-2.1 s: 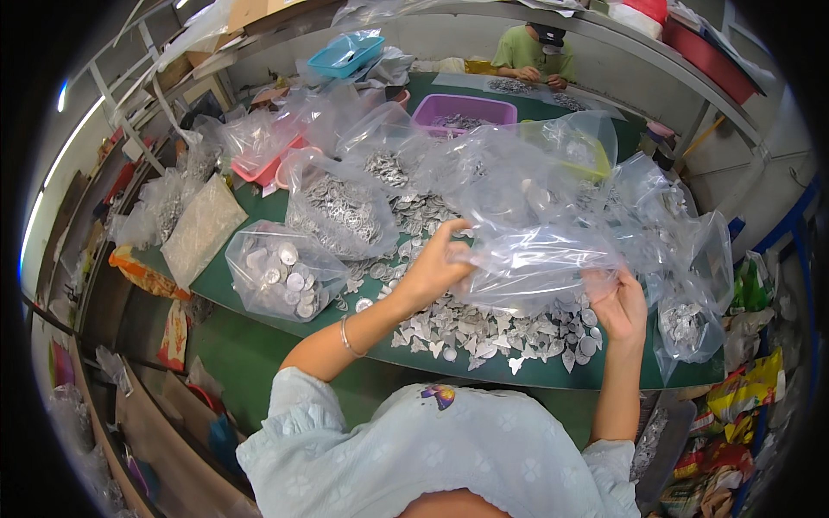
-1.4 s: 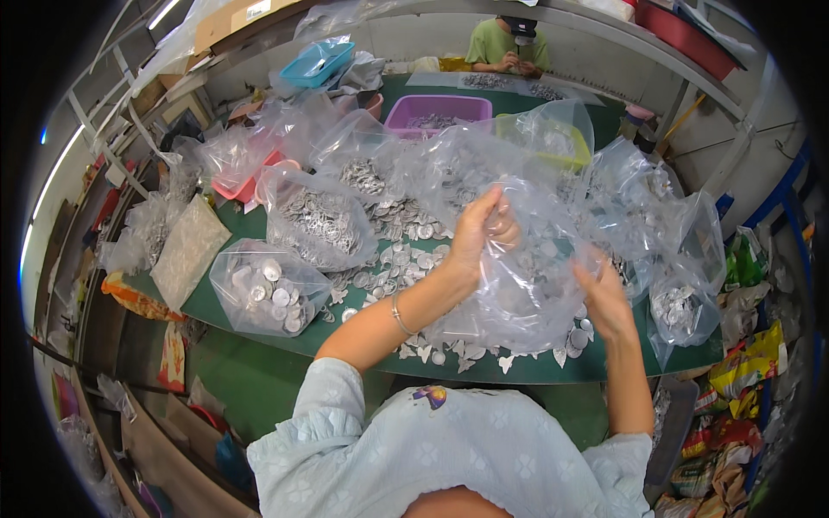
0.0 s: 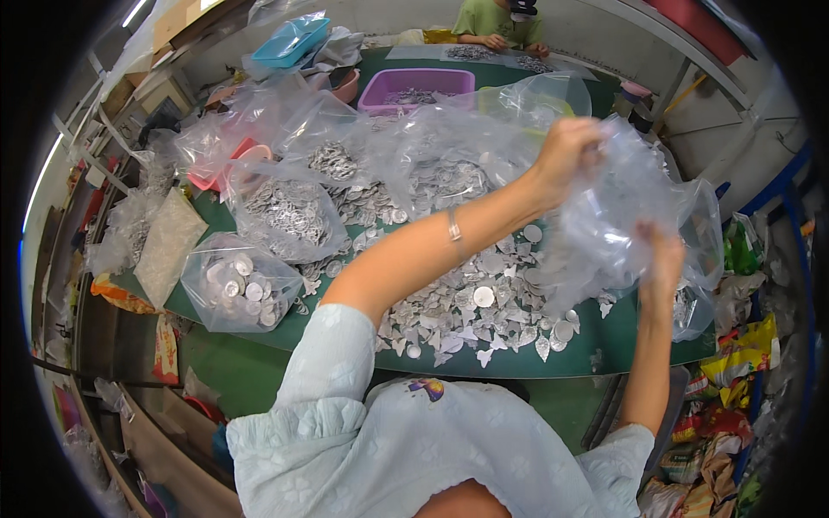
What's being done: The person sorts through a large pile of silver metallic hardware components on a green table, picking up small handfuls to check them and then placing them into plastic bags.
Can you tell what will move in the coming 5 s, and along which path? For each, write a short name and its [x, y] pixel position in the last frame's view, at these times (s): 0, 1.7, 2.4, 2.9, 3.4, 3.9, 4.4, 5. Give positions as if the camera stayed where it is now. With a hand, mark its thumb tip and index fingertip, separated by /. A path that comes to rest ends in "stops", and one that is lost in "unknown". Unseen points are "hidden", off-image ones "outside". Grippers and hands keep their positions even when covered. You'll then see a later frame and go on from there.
empty clear plastic bag: [609, 214] [608, 180] stops
handful of silver leaf-shaped pieces: hidden hidden hidden [432, 343] [411, 329] [411, 349] [393, 338] [372, 325]
left hand: [605, 133]/[598, 149] [412, 309]/[413, 290] [453, 340]/[452, 304] [430, 319]/[447, 311] [401, 306]/[417, 295] [414, 321]/[426, 313] [388, 321]/[401, 314] [354, 308]/[365, 295]
right hand: [651, 222]/[645, 217] [509, 270]/[515, 268] [467, 257]/[480, 255] [455, 237]/[463, 232] [429, 296]/[428, 289] [437, 293]/[423, 274] [372, 273]/[364, 257] [377, 282]/[379, 276]

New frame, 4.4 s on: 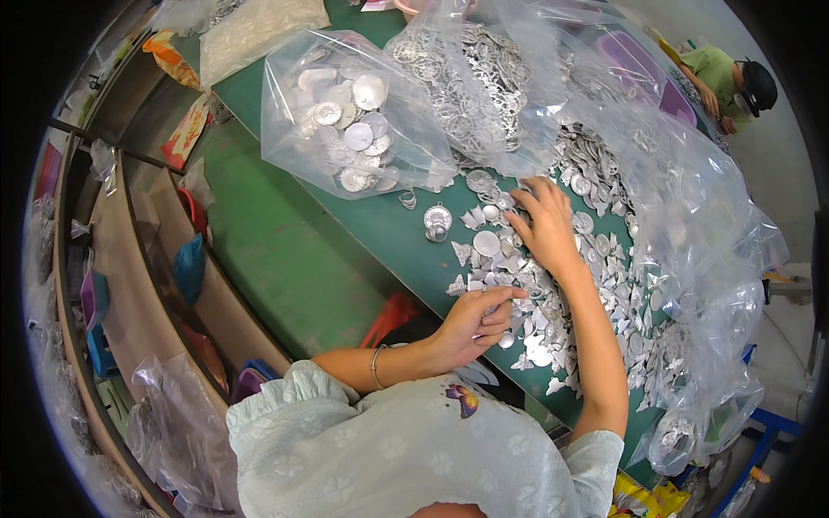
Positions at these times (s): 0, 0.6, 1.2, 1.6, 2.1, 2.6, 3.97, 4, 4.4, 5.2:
handful of silver leaf-shaped pieces: [498, 312] [486, 282] [483, 271] [476, 302] [461, 314] [466, 317] [483, 326] [480, 328] [476, 334] [502, 356]
left hand: [508, 293]/[525, 295] [482, 250]/[497, 239] [476, 242]/[501, 234] [491, 277]/[508, 258] [484, 290]/[499, 288] [489, 290]/[505, 286] [501, 287]/[514, 299] [498, 288]/[509, 302] [499, 294]/[512, 302] [528, 330]/[541, 324]
right hand: [513, 217]/[519, 194] [521, 238]/[527, 232] [511, 228]/[514, 221] [507, 239]/[501, 210] [468, 213]/[466, 189] [511, 214]/[523, 194] [522, 275]/[528, 237] [529, 274]/[533, 241] [603, 296]/[603, 288] [571, 303]/[585, 291]

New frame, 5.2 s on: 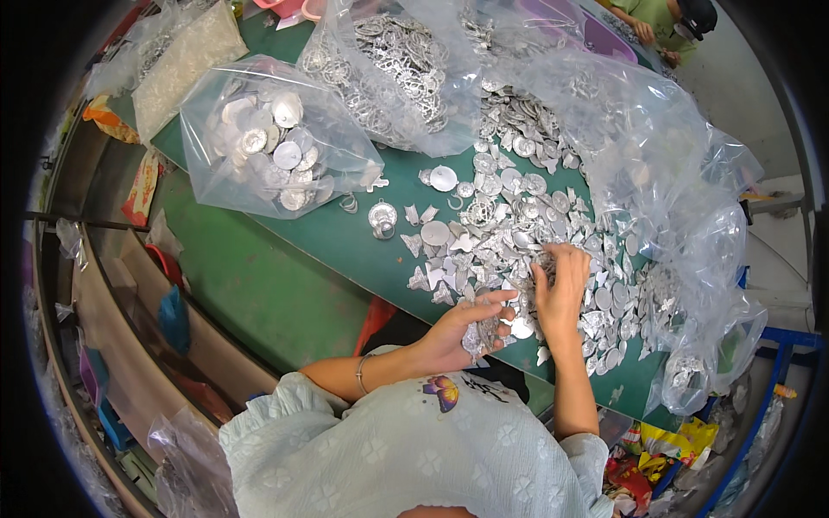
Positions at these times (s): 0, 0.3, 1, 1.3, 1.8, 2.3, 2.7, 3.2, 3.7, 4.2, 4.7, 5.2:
handful of silver leaf-shaped pieces: [479, 337] [481, 340] [478, 340] [478, 340] [481, 344] [474, 339] [475, 338] [474, 336] [475, 341] [468, 342] [457, 341] [474, 345]
handful of silver openwork rings: hidden hidden hidden hidden [557, 224] [563, 239] [561, 236] [557, 233] [567, 261] [598, 281] hidden hidden
left hand: [498, 306]/[513, 296] [498, 311]/[514, 301] [497, 312]/[513, 301] [496, 313]/[512, 301] [499, 313]/[515, 303] [492, 307]/[511, 296] [492, 305]/[511, 298] [491, 304]/[509, 295] [494, 308]/[511, 299] [492, 307]/[508, 305] [479, 305]/[492, 300] [495, 315]/[507, 312]
right hand: [540, 268]/[551, 252] [550, 237]/[562, 218] [581, 261]/[593, 251] [615, 261]/[617, 255] [543, 220]/[550, 208] [571, 223]/[566, 203] [535, 206]/[526, 197] [562, 217]/[554, 200] [583, 245]/[569, 217] [619, 266]/[618, 249] [453, 97]/[476, 61] [600, 323]/[608, 316]

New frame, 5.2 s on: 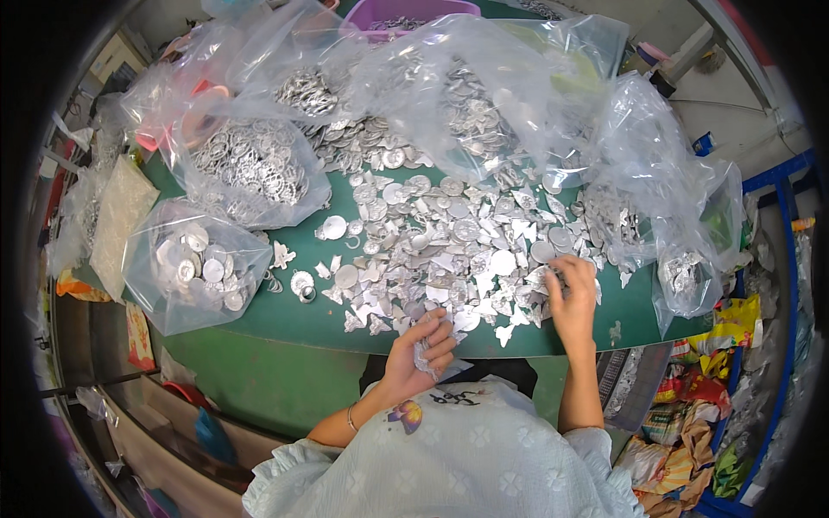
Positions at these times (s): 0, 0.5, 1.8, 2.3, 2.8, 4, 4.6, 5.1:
handful of silver leaf-shaped pieces: [425, 356] [449, 349] [437, 365] [467, 311] [458, 256] [488, 247] [503, 273] [506, 284]
handful of silver discs: hidden hidden [565, 263] [563, 258] [564, 235] [547, 252] [539, 209] [519, 197]
left hand: [432, 321]/[442, 313] [453, 319]/[464, 303] [448, 329]/[456, 322] [491, 275]/[499, 270] [473, 217]/[483, 216] [512, 252]/[511, 247] [532, 277]/[525, 292] [536, 281]/[513, 298]
right hand: [549, 276]/[554, 265] [561, 252]/[559, 235] [564, 268]/[570, 254] [580, 225]/[559, 226] [543, 234]/[542, 234] [553, 233]/[544, 231] [517, 209]/[512, 195] [460, 203]/[451, 179]

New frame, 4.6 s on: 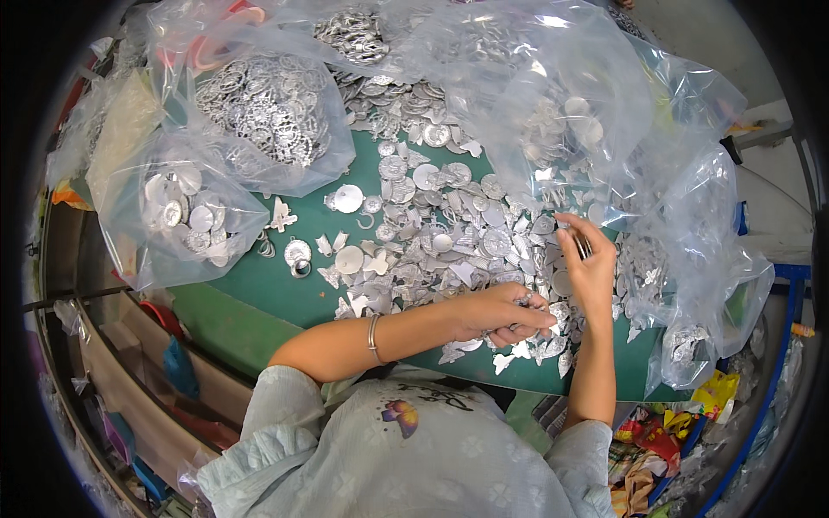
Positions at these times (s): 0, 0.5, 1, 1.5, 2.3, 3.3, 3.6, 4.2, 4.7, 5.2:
handful of silver leaf-shaped pieces: [525, 306] [524, 318] [519, 328] [516, 325] hidden [528, 351] [530, 353] [527, 355] [525, 356] [517, 356]
handful of silver discs: [582, 245] [564, 223] [546, 203] [529, 185] [549, 235] [572, 276] [559, 261] [529, 229] [503, 202] [539, 288]
right hand: [558, 236]/[558, 220] [498, 208]/[497, 178] [514, 184]/[518, 171] [518, 184]/[524, 166] [529, 237]/[533, 231] [573, 265]/[567, 236] [524, 270]/[542, 259] [466, 189]/[477, 171] [502, 193]/[498, 187] [544, 249]/[519, 231]

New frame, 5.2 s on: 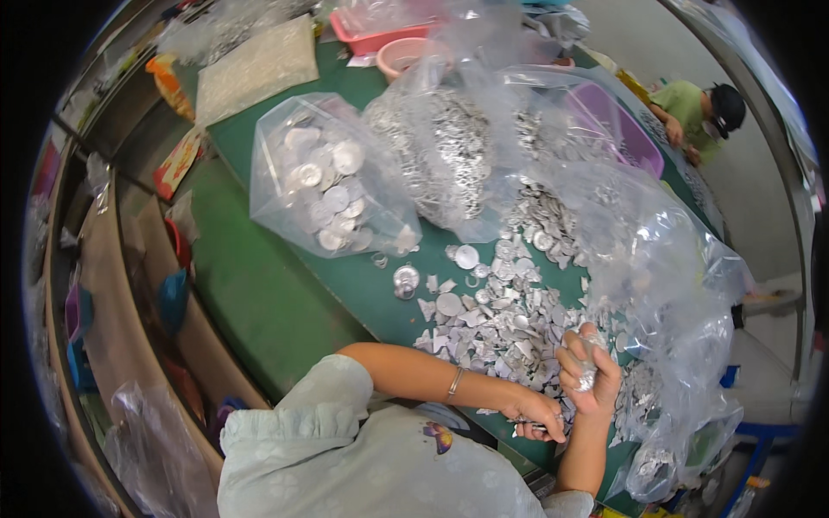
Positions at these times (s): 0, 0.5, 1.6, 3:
handful of silver leaf-shaped pieces: [536, 425] [531, 422] [582, 375] [397, 345]
handful of silver discs: [586, 372] [587, 409] [573, 427] hidden
left hand: [565, 442]/[542, 439] [552, 438]/[532, 435] [615, 366]/[613, 370] [406, 310]/[414, 317]
right hand: [598, 346]/[585, 330] [602, 389]/[597, 378] [590, 413]/[586, 409] [497, 377]/[496, 367]

